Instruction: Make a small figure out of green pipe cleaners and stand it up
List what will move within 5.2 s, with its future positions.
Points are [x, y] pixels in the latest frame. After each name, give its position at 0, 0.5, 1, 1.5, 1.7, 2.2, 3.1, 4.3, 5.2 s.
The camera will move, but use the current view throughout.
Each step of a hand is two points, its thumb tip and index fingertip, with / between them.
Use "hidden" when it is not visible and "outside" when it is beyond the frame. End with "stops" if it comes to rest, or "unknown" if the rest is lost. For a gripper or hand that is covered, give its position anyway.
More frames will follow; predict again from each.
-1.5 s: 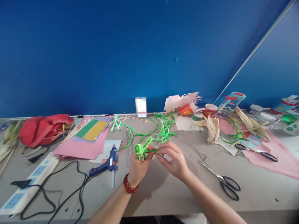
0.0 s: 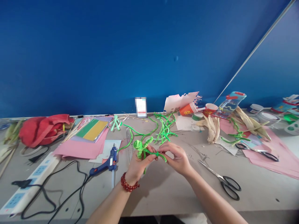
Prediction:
green pipe cleaner figure: [142, 148] [143, 155] [144, 158] [148, 161] [141, 150] [142, 147] [142, 150] [142, 155] [141, 146]
left hand: [156, 154]/[152, 154] [153, 154]/[152, 154] [152, 154]/[153, 153] [153, 156]/[154, 158] [153, 152]/[150, 152] [154, 153]/[151, 153] [154, 153]/[151, 153] [154, 155]/[152, 154] [147, 147]/[147, 146]

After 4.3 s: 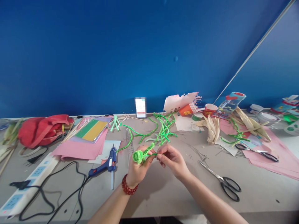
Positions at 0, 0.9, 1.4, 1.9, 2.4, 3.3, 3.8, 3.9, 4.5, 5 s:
green pipe cleaner figure: [141, 156] [141, 147] [141, 147] [145, 141] [141, 140] [141, 140] [142, 142] stops
green pipe cleaner strand: hidden hidden hidden hidden [163, 141] [157, 147] [157, 153] [158, 155] [157, 157] [157, 159]
left hand: [154, 156]/[151, 155] [147, 147]/[146, 147] [147, 147]/[147, 150] [152, 152]/[152, 149] [150, 147]/[150, 148] [150, 147]/[151, 150] [154, 151]/[153, 152] [154, 151]/[153, 151] [155, 155]/[153, 153] [155, 154]/[152, 153]
right hand: [159, 155]/[161, 157] [156, 157]/[157, 152] [156, 156]/[154, 157] [157, 152]/[156, 153] [168, 137]/[167, 140] [162, 149]/[156, 149] [164, 152]/[156, 152] [165, 152]/[156, 152] [164, 153]/[156, 152] [160, 158]/[155, 154]

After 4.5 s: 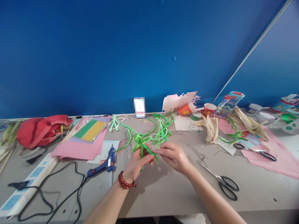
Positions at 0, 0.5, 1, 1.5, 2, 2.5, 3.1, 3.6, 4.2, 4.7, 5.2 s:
green pipe cleaner figure: [141, 142] [140, 144] [137, 147] [138, 153] [136, 146] [138, 149] [144, 161] [138, 147] [139, 148] [138, 155] [135, 149]
green pipe cleaner strand: [156, 157] [155, 158] [157, 159] [156, 167] [154, 167] [154, 164] [154, 141] [153, 141] [157, 146] [160, 166] [157, 166]
right hand: [162, 152]/[154, 152] [159, 157]/[153, 154] [159, 157]/[154, 156] [157, 151]/[157, 157] [157, 155]/[152, 151] [156, 155]/[155, 155] [157, 151]/[160, 156] [159, 156]/[154, 152] [157, 159]/[155, 156] [155, 156]/[157, 157] [157, 157]/[155, 153]

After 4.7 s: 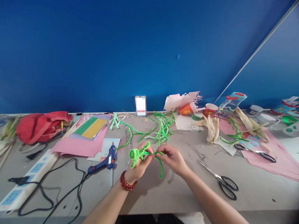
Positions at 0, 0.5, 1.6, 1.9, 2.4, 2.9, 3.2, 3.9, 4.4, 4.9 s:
green pipe cleaner figure: [139, 154] [136, 147] [141, 156] [140, 154] [139, 151] [136, 158] [137, 162] [136, 148] [137, 152] [137, 149]
green pipe cleaner strand: [161, 165] [158, 164] [165, 145] [164, 145] [160, 145] [158, 154] [158, 154] [158, 163] [165, 161] [165, 161]
right hand: [157, 154]/[158, 156] [157, 156]/[156, 152] [159, 153]/[161, 157] [158, 152]/[161, 158] [163, 149]/[163, 146] [157, 156]/[155, 155] [157, 155]/[157, 164] [158, 157]/[155, 151] [160, 157]/[156, 154] [162, 157]/[157, 154]

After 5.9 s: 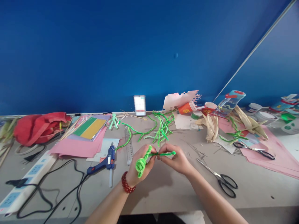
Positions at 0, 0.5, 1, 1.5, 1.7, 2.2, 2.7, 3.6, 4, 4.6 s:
green pipe cleaner figure: [143, 163] [143, 166] [135, 151] [136, 156] [136, 162] [133, 152] [135, 154] [139, 163] [133, 150] [135, 157]
green pipe cleaner strand: [166, 154] [164, 144] [159, 143] [158, 151] [158, 157] [155, 156] [153, 159] [155, 146] [155, 144] [157, 153]
left hand: [155, 155]/[157, 154] [154, 156]/[158, 157] [152, 151]/[151, 148] [152, 152]/[152, 152] [151, 153]/[153, 154] [149, 150]/[148, 148] [151, 151]/[150, 149] [154, 154]/[156, 155] [151, 151]/[149, 148] [152, 152]/[152, 153]
right hand: [159, 156]/[160, 157] [158, 153]/[159, 153] [162, 148]/[166, 154] [158, 153]/[158, 151] [158, 152]/[158, 155] [158, 156]/[154, 150] [157, 155]/[154, 152] [158, 150]/[161, 155] [160, 154]/[155, 147] [157, 154]/[156, 153]

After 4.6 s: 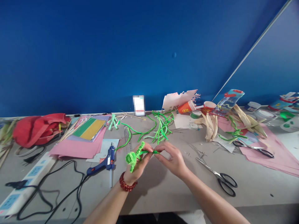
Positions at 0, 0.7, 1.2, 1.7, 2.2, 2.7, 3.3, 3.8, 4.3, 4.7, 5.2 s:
green pipe cleaner figure: [135, 157] [131, 150] [130, 149] [135, 154] [143, 169] [134, 156] [132, 162] [134, 166] [130, 149] [136, 159] [137, 167]
green pipe cleaner strand: [156, 152] [154, 157] [152, 159] [155, 159] [159, 147] [157, 147] [154, 152] [155, 157] [154, 157] [154, 158] [158, 149]
left hand: [152, 152]/[151, 153] [148, 150]/[146, 148] [151, 150]/[149, 149] [152, 151]/[150, 150] [154, 155]/[157, 158] [153, 153]/[150, 154] [150, 152]/[148, 154] [150, 153]/[150, 156] [151, 150]/[147, 154] [153, 153]/[151, 155] [153, 157]/[153, 159]
right hand: [157, 154]/[155, 153] [157, 157]/[154, 150] [157, 157]/[151, 156] [157, 155]/[154, 153] [156, 154]/[162, 155] [160, 150]/[160, 146] [156, 154]/[155, 152] [156, 153]/[156, 158] [157, 156]/[152, 154] [154, 158]/[156, 155] [157, 152]/[161, 155]

